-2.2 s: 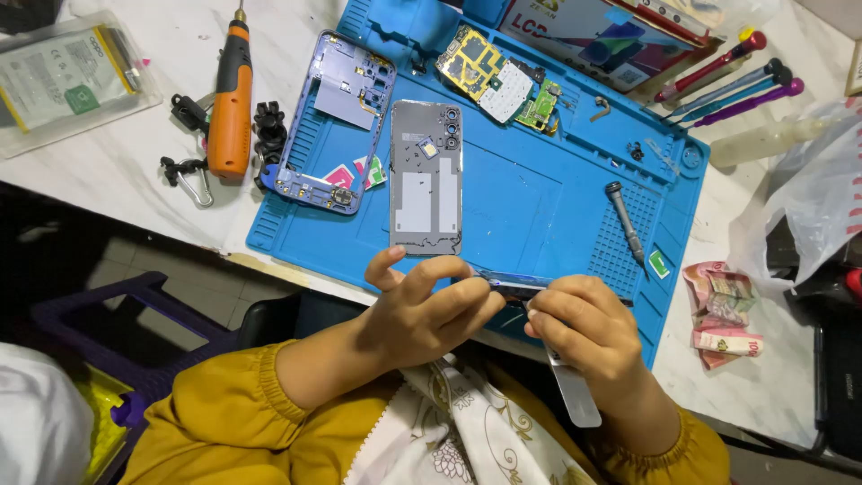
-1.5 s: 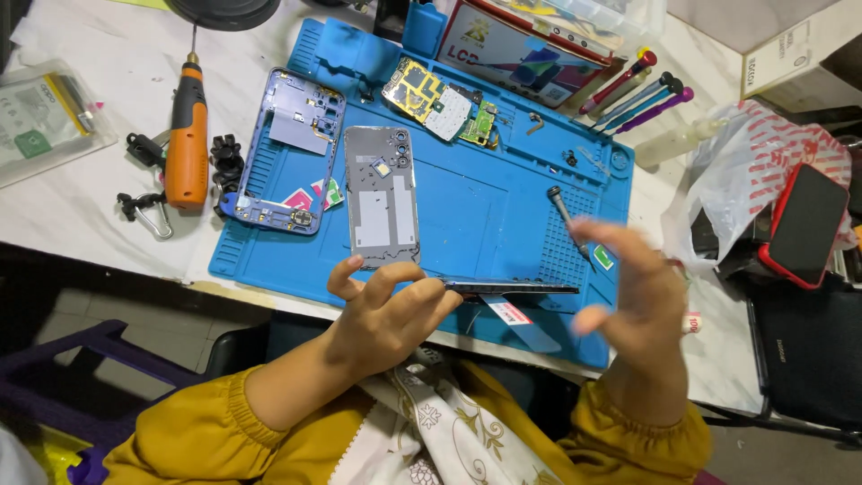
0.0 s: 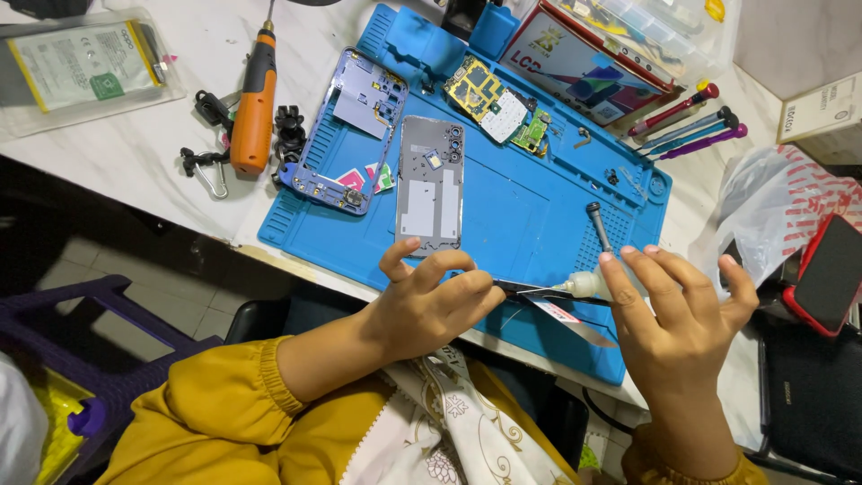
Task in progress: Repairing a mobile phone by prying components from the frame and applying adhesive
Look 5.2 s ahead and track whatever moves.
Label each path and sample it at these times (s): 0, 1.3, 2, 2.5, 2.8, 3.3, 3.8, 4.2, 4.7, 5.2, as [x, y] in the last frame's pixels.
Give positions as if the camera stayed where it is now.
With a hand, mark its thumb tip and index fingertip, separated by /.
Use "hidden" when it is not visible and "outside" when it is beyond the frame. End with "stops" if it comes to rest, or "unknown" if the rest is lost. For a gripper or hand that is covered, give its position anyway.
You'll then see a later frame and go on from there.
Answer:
thin plastic pry card: [572, 323] [567, 318] [569, 319] [568, 318] [569, 323] [582, 328] [570, 347] [559, 362] [553, 371] [580, 340]
translucent squeeze bottle with needle tip: [595, 284] [608, 306] [751, 192] [721, 169] stops
left hand: [497, 281]/[481, 304] [492, 279]/[486, 303] [491, 275]/[486, 306] [489, 275]/[492, 302] [486, 278]/[494, 303] [494, 289]/[501, 304] [495, 293]/[496, 302] [496, 289]/[501, 301] [487, 290]/[497, 307] [484, 287]/[490, 316]
right hand: [614, 265]/[603, 261] [631, 292]/[639, 307] [716, 187]/[768, 181] [743, 161]/outside [549, 324]/[551, 305] [570, 301]/[553, 305] [549, 318]/[544, 320] [541, 334]/[543, 330] [534, 336]/[541, 341] [546, 316]/[548, 313]

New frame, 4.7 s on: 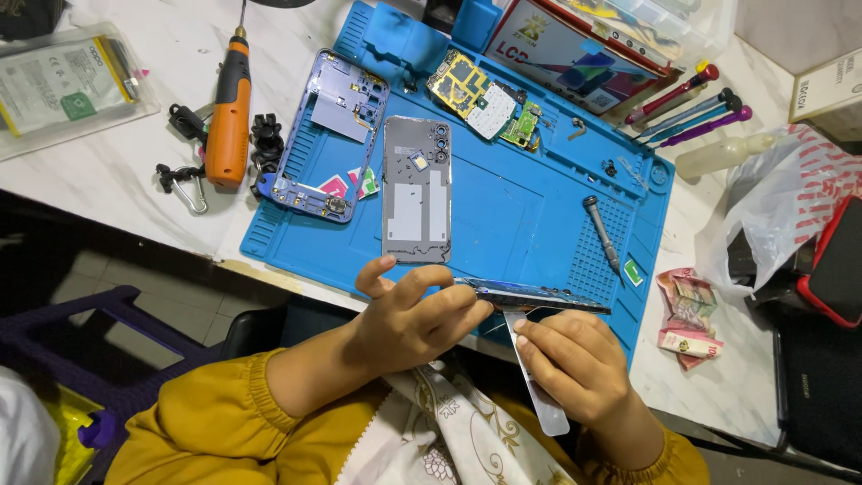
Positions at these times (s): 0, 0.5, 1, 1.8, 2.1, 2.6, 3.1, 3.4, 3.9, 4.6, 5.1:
phone screen and frame assembly: [533, 296] [525, 295] [522, 291] [516, 293] [513, 294] [514, 294] [518, 297] [514, 297] [502, 296] stops
thin plastic pry card: [539, 380] [567, 347] [529, 347] [532, 350] [526, 337] [522, 356] [520, 369] [525, 355] [534, 339] [527, 330] [537, 351]
left hand: [468, 297]/[481, 314] [464, 295]/[473, 324] [469, 302]/[487, 311] [465, 304]/[484, 313] [469, 295]/[478, 305] [471, 300]/[474, 303] [474, 304]/[473, 305] [475, 303]/[474, 305] [467, 304]/[459, 310] [461, 311]/[463, 318] [458, 313]/[456, 315]
right hand: [518, 344]/[527, 348] [532, 322]/[532, 319] [517, 322]/[509, 314] [507, 319]/[509, 320] [499, 303]/[503, 312] [498, 327]/[504, 330] [501, 322]/[508, 342] [508, 324]/[502, 330] [505, 303]/[500, 314] [501, 303]/[499, 312] [518, 319]/[510, 325]

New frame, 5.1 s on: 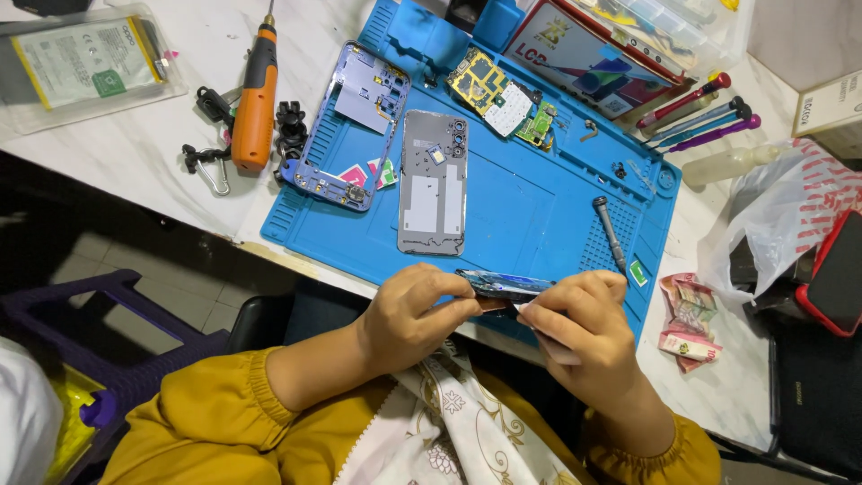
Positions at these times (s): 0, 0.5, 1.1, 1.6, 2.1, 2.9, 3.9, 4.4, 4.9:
phone screen and frame assembly: [523, 287] [522, 287] hidden hidden [654, 342] [654, 337] [632, 336] [635, 334] [620, 337]
thin plastic pry card: [552, 341] [521, 338] [698, 384] hidden hidden hidden hidden hidden hidden
left hand: [476, 302]/[473, 303] [470, 296]/[474, 302] [692, 306]/[649, 334] [732, 359]/[721, 388] [728, 392]/[710, 412] [709, 391]/[693, 411] [699, 394]/[684, 411] [705, 387]/[681, 405] [696, 404]/[676, 406]
right hand: [534, 310]/[526, 315] [506, 308]/[508, 311] [653, 337]/[672, 346] [682, 378]/[670, 398] [631, 368]/[635, 377] [632, 358]/[637, 382] [629, 391]/[624, 394] [627, 383]/[623, 386] [603, 375]/[605, 376]

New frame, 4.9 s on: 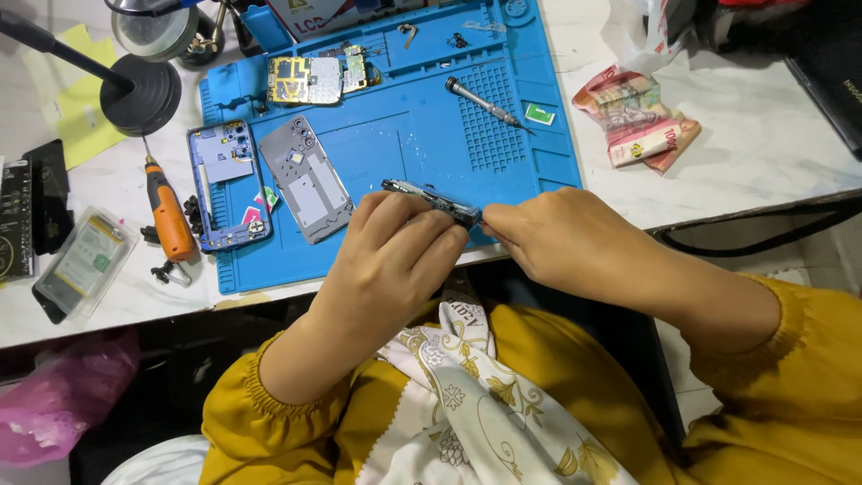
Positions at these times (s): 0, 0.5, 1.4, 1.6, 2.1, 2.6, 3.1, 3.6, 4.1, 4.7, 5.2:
phone screen and frame assembly: [435, 202] [430, 205] [432, 198] [414, 193] [421, 196] [439, 176] [421, 177] [423, 196] [422, 194] [413, 178] [403, 180]
left hand: [451, 223]/[452, 234] [452, 240]/[450, 239] [443, 228]/[445, 230] [420, 212]/[422, 224] [441, 230]/[435, 230] [453, 200]/[466, 192] [383, 162]/[392, 171] [377, 190]/[391, 207] [378, 187]/[390, 205] [363, 155]/[365, 164] [345, 171]/[366, 176]
right hand: [501, 236]/[512, 236] [503, 240]/[492, 238] [489, 219]/[486, 227] [478, 215]/[477, 227] [472, 218]/[487, 224] [490, 207]/[493, 216] [464, 205]/[486, 223] [473, 212]/[479, 218] [466, 206]/[473, 214] [446, 223]/[467, 181] outside

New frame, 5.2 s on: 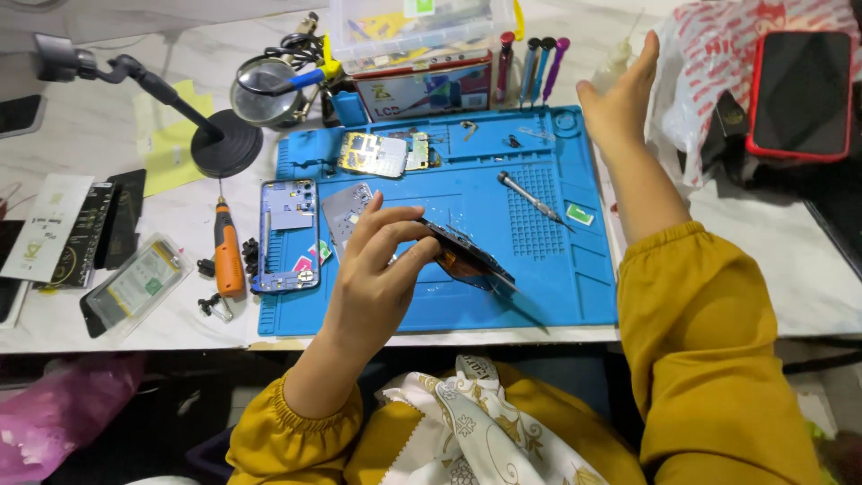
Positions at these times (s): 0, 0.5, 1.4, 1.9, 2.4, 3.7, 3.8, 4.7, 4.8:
phone screen and frame assembly: [466, 256] [450, 252] [425, 236] [436, 243] [458, 243] [506, 251] [506, 251] [501, 251] [499, 255]
translucent squeeze bottle with needle tip: [609, 71] [545, 165] [493, 259] [524, 270] [622, 131] [615, 111] stops
left hand: [417, 240]/[435, 247] [401, 235]/[415, 238] [392, 233]/[394, 232] [393, 231]/[395, 231] [415, 227]/[417, 223] [484, 233]/[500, 253] [482, 231]/[499, 251] [494, 236]/[500, 253] [493, 237]/[499, 249]
right hand: [586, 82]/[652, 32] [531, 183]/[549, 130] [481, 271]/[459, 253] [526, 279]/[498, 267] [599, 148]/[633, 112] [553, 278]/[542, 277] [556, 275]/[544, 276] [543, 272]/[534, 275] [537, 282]/[536, 291]

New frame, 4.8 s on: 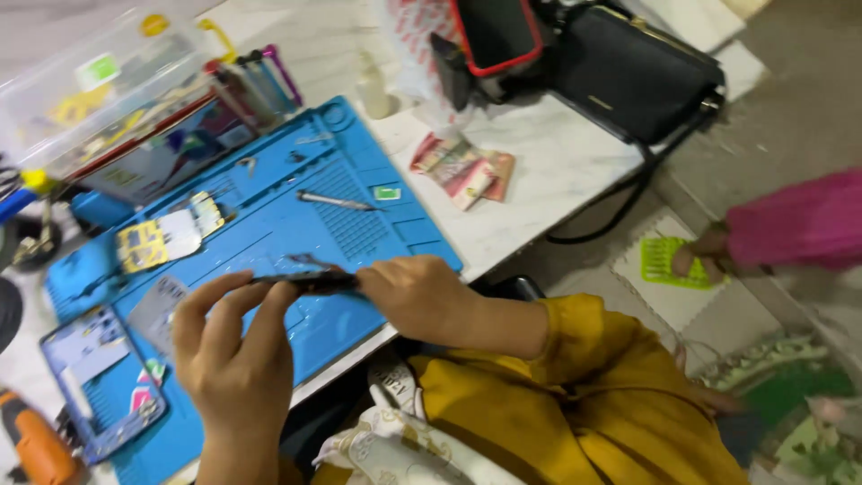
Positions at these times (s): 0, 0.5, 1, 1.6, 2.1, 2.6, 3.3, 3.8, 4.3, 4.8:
phone screen and frame assembly: [307, 283] [301, 288] [301, 300] [297, 307] [299, 303] [304, 285] [222, 280] [229, 315] [264, 333] [261, 335]
left hand: [274, 277]/[290, 284] [270, 288]/[288, 297] [255, 297]/[286, 313] [260, 317]/[278, 329] [255, 307]/[276, 321] [247, 290]/[268, 306] [162, 295]/[155, 302] [173, 344]/[166, 356] [197, 385]/[218, 392] [205, 383]/[217, 393]
right hand: [369, 281]/[374, 288] [369, 291]/[375, 293] [377, 294]/[372, 297] [384, 293]/[372, 295] [379, 285]/[364, 287] [390, 276]/[363, 277] [327, 256]/[310, 262] [328, 269]/[314, 274] [356, 286]/[355, 298] [356, 285]/[357, 297]

